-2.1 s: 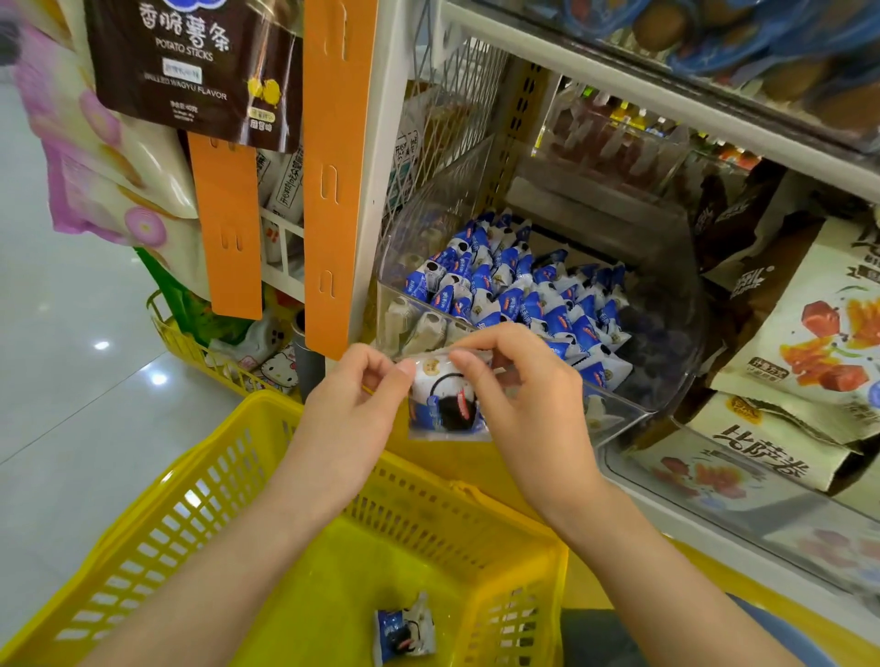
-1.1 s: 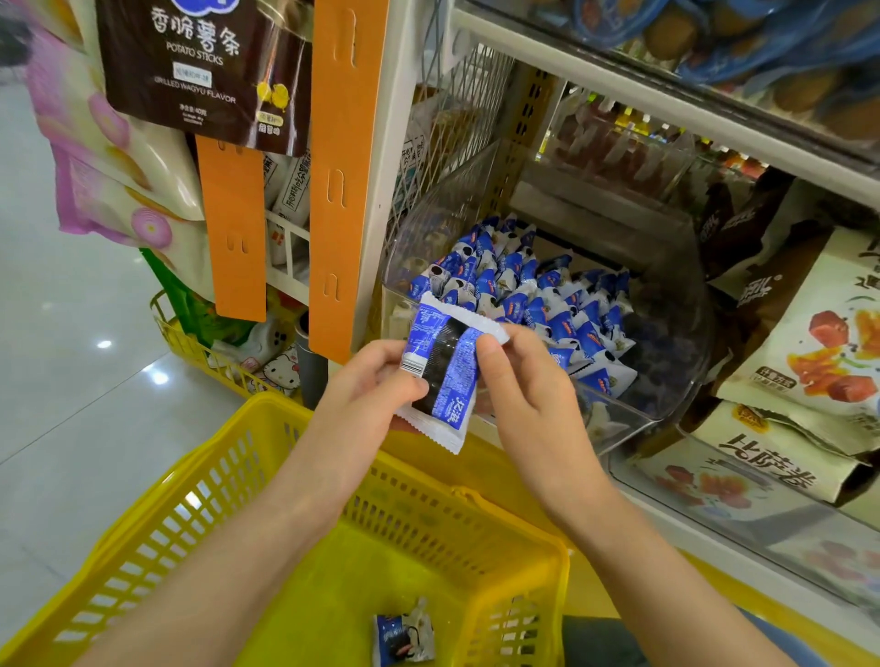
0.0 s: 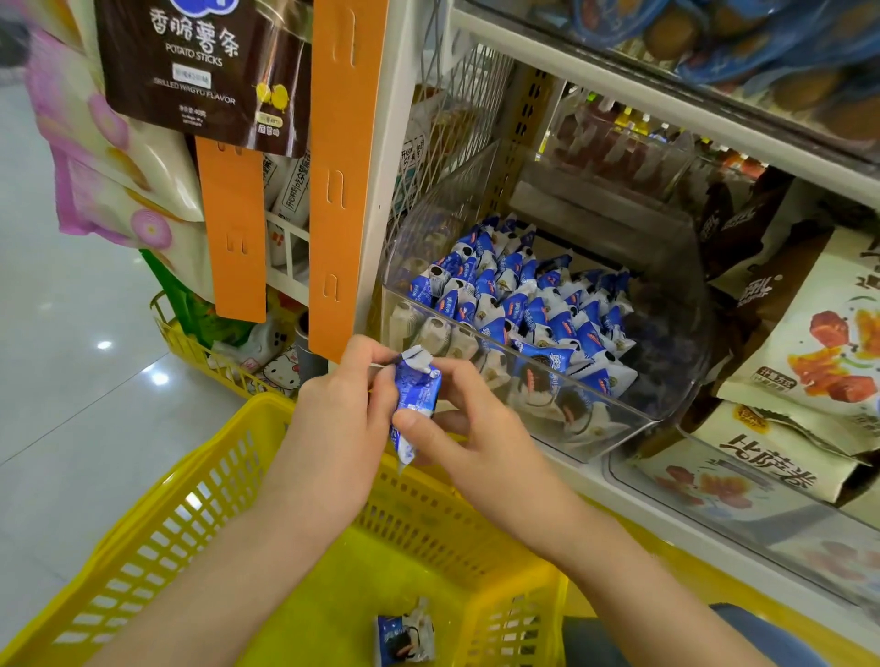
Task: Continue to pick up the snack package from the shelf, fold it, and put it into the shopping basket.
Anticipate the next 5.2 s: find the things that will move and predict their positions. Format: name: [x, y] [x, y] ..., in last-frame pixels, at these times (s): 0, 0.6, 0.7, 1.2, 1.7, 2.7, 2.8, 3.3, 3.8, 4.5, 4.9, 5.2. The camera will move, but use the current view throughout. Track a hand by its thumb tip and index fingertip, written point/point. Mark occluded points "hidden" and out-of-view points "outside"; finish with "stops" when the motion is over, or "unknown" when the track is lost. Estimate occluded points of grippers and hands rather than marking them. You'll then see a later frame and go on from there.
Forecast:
blue and white cookie packet: [415, 399] [418, 384] [404, 378] [459, 313] [449, 287] [479, 302] [495, 298] [610, 337] [564, 349] [552, 367] [554, 374] [562, 377]
blue and white cookie packet: [542, 374] [542, 374] [542, 374] [542, 374] [558, 348] [443, 375] [436, 383] [391, 309] [377, 286] [398, 282] [407, 282] [422, 280]
left hand: [390, 365]/[405, 359] [454, 389]/[453, 360] [432, 377]/[430, 338] [492, 317]/[489, 318] [496, 300]/[491, 282] [541, 392]/[519, 322] [543, 401]/[527, 323] [474, 325]/[471, 294] [467, 310]/[457, 279] [466, 306]/[453, 283] [471, 310]/[461, 281] [479, 315]/[467, 288]
right hand: [391, 414]/[400, 369] [407, 431]/[425, 353] [394, 441]/[413, 350] [592, 331]/[574, 329] [588, 377]/[602, 375] [539, 273]/[532, 270] [521, 294]/[502, 310] [612, 290]/[611, 300] [541, 350]/[533, 321] [517, 332]/[539, 343] [518, 344]/[524, 343] [510, 345]/[513, 338]

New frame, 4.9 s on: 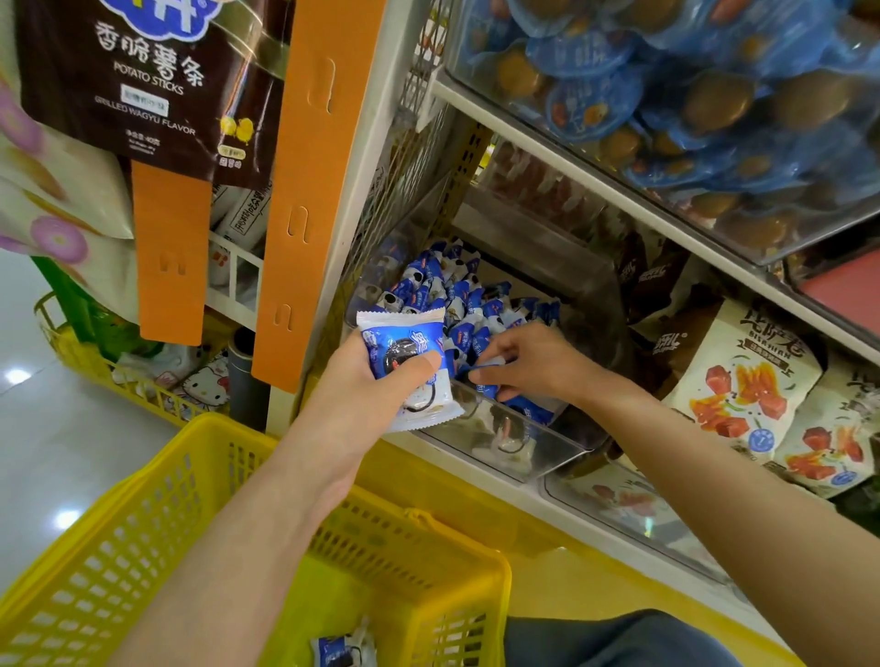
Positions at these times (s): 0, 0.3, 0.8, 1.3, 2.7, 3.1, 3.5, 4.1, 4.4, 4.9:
blue and white cookie packet: [506, 410] [513, 414] [527, 412] [511, 410] [528, 416] [528, 416] [528, 416] [509, 395] [526, 417] [506, 413]
left hand: [436, 354]/[425, 323] [442, 358]/[432, 332] [453, 359]/[445, 330] [452, 356]/[438, 325] [444, 354]/[433, 326] stops
right hand: [468, 375]/[473, 372] [462, 376]/[464, 367] [526, 402]/[545, 402] [496, 390]/[511, 399] [465, 383]/[486, 383] [444, 371]/[462, 376] [485, 361]/[487, 340] [494, 371]/[505, 381] [502, 390]/[513, 394] [477, 392]/[480, 397]

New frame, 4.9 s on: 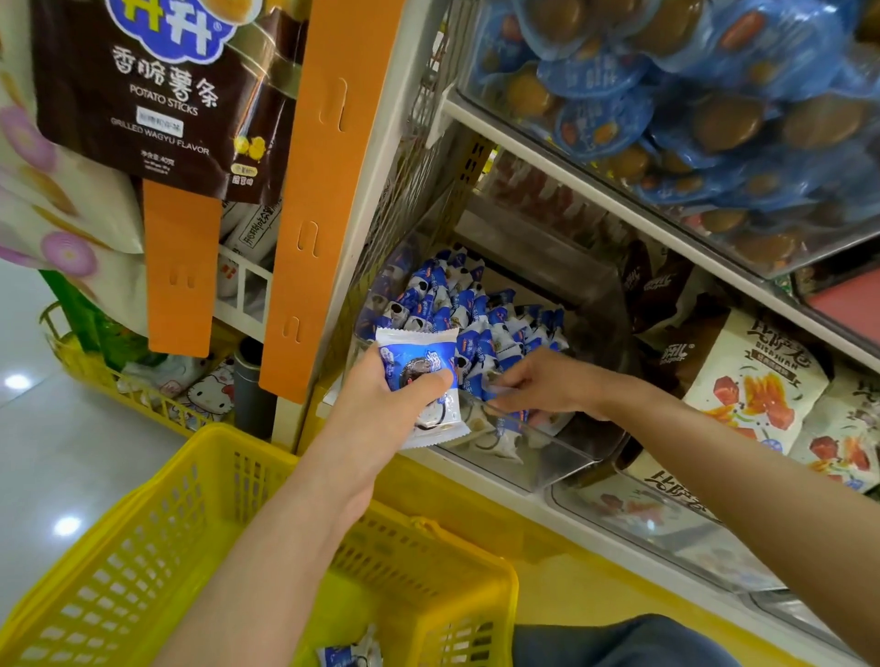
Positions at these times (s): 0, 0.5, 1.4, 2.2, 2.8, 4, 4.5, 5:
blue and white cookie packet: [514, 424] [543, 415] [555, 422] stops
blue and white cookie packet: [421, 385] [422, 384] [445, 482] [440, 471] [404, 534] [413, 488] [417, 489] [425, 507]
left hand: [449, 365]/[437, 339] [447, 363]/[433, 339] [448, 466]/[446, 422] [418, 464]/[393, 425] [391, 460]/[400, 479] [377, 431]/[419, 462] [387, 455]/[405, 446] [403, 477]/[404, 466]
right hand: [484, 402]/[487, 406] [498, 391]/[496, 374] [450, 419]/[447, 426] [454, 437]/[463, 439] [387, 502]/[385, 473] [428, 490]/[421, 483] [424, 450]/[398, 462] [409, 484]/[417, 480]

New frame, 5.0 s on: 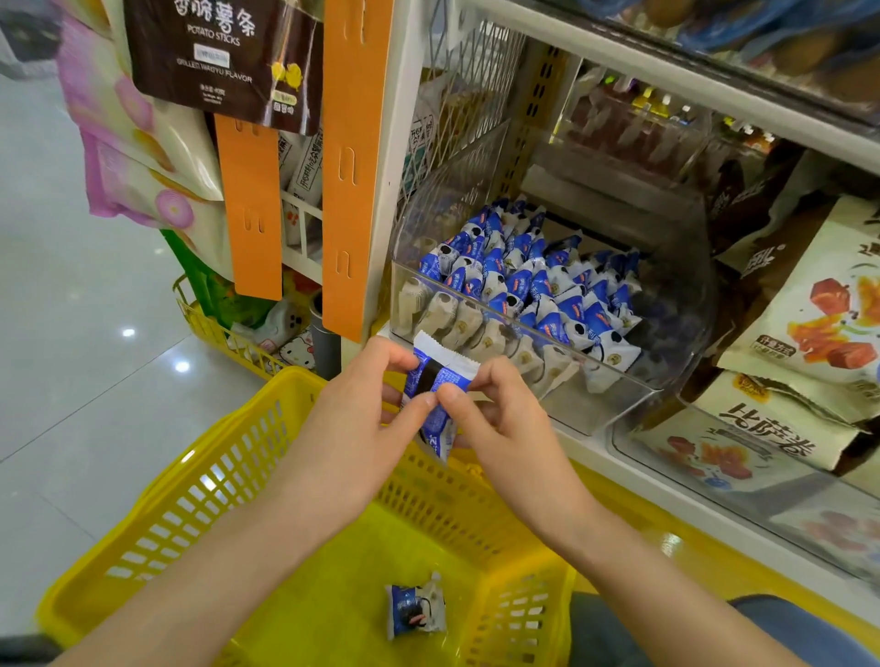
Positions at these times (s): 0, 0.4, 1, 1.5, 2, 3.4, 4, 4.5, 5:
blue and white cookie packet: [437, 393] [430, 405] [441, 398] [442, 391] [523, 331] [591, 367] stops
blue and white cookie packet: hidden hidden hidden hidden hidden hidden [466, 206] [446, 343] [410, 399]
left hand: [433, 388]/[430, 370] [417, 382]/[423, 368] [420, 398]/[438, 351] [467, 391]/[469, 362] [500, 332]/[503, 291] [452, 287]/[467, 278] [461, 288]/[478, 258] [421, 299]/[456, 317] [423, 370]/[420, 349]
right hand: [432, 385]/[446, 390] [417, 402]/[434, 379] [439, 384]/[438, 365] [455, 365]/[454, 349] [541, 293]/[535, 287] [476, 223]/[481, 213] [484, 167]/[483, 172] [479, 307]/[476, 298] [434, 365]/[423, 361]

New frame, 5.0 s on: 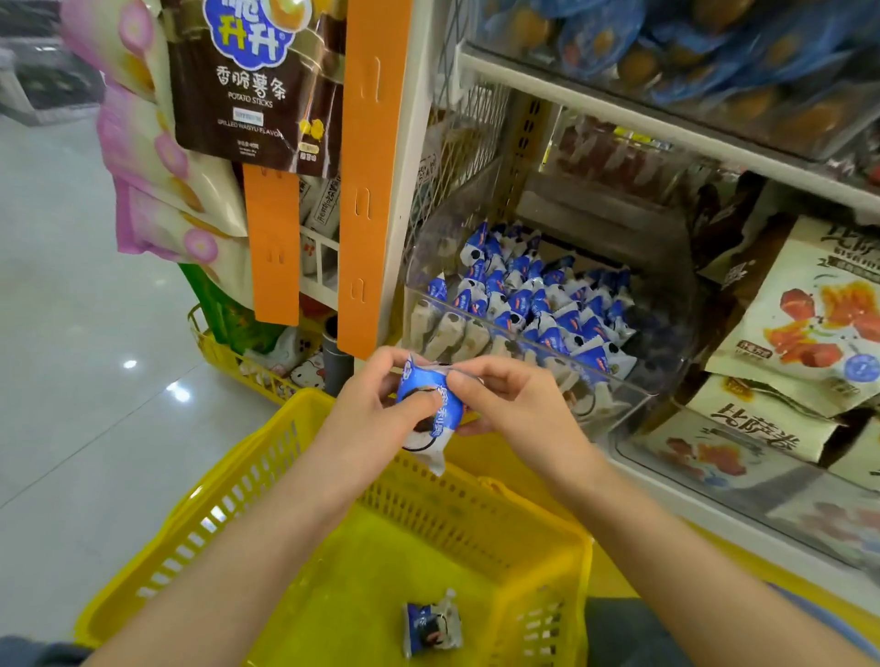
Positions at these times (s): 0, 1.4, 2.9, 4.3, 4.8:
blue and white cookie packet: [428, 411] [436, 400] [436, 383] [449, 428] [437, 406]
left hand: [438, 384]/[436, 365] [420, 366]/[425, 381] [427, 379]/[455, 373] [452, 398]/[454, 402] [415, 374]/[434, 378]
right hand: [448, 379]/[438, 376] [432, 407]/[447, 357] [471, 365]/[461, 354] [455, 394]/[454, 397] [424, 409]/[434, 380]

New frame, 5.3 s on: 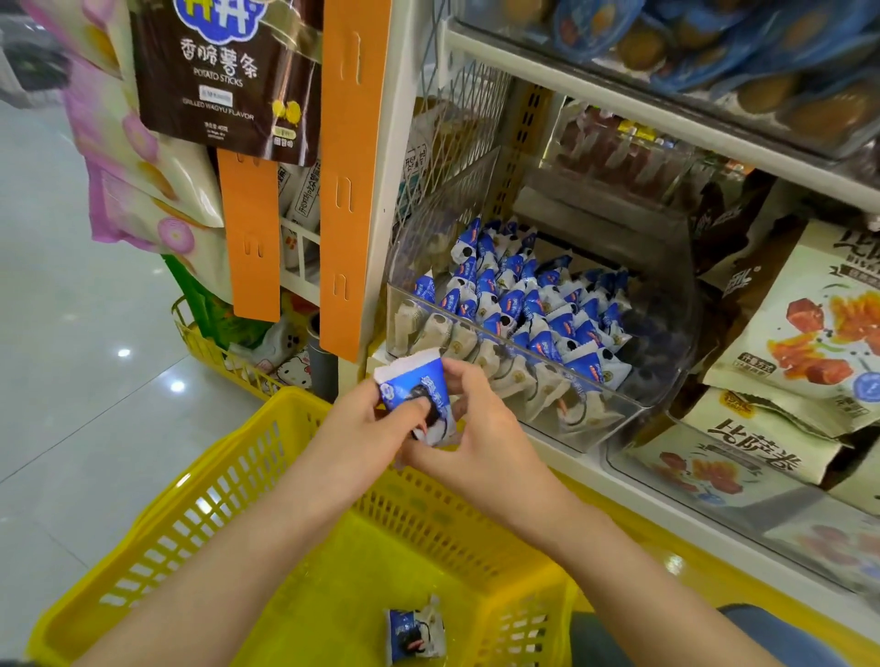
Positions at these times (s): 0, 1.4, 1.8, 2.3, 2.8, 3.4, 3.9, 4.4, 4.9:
blue and white cookie packet: [417, 396] [371, 335] [403, 329] [449, 320] [459, 248] [459, 250] [463, 271] stops
blue and white cookie packet: hidden [483, 220] [403, 389] [385, 356] [363, 341] [383, 343] [419, 407] [398, 458] [415, 413]
left hand: [424, 394]/[434, 381] [376, 317]/[384, 323] [441, 385]/[437, 359] [436, 354]/[436, 329] [386, 323]/[393, 319] [397, 325]/[397, 323] [436, 409]/[433, 371] [394, 392]/[400, 416] [421, 430]/[403, 412]
right hand: [387, 446]/[419, 365] [499, 204]/[502, 223] [432, 350]/[425, 363] [460, 294]/[457, 318] [472, 229]/[480, 240] [454, 242]/[473, 261] [434, 368]/[439, 331] [402, 414]/[403, 421] [447, 379]/[446, 388]

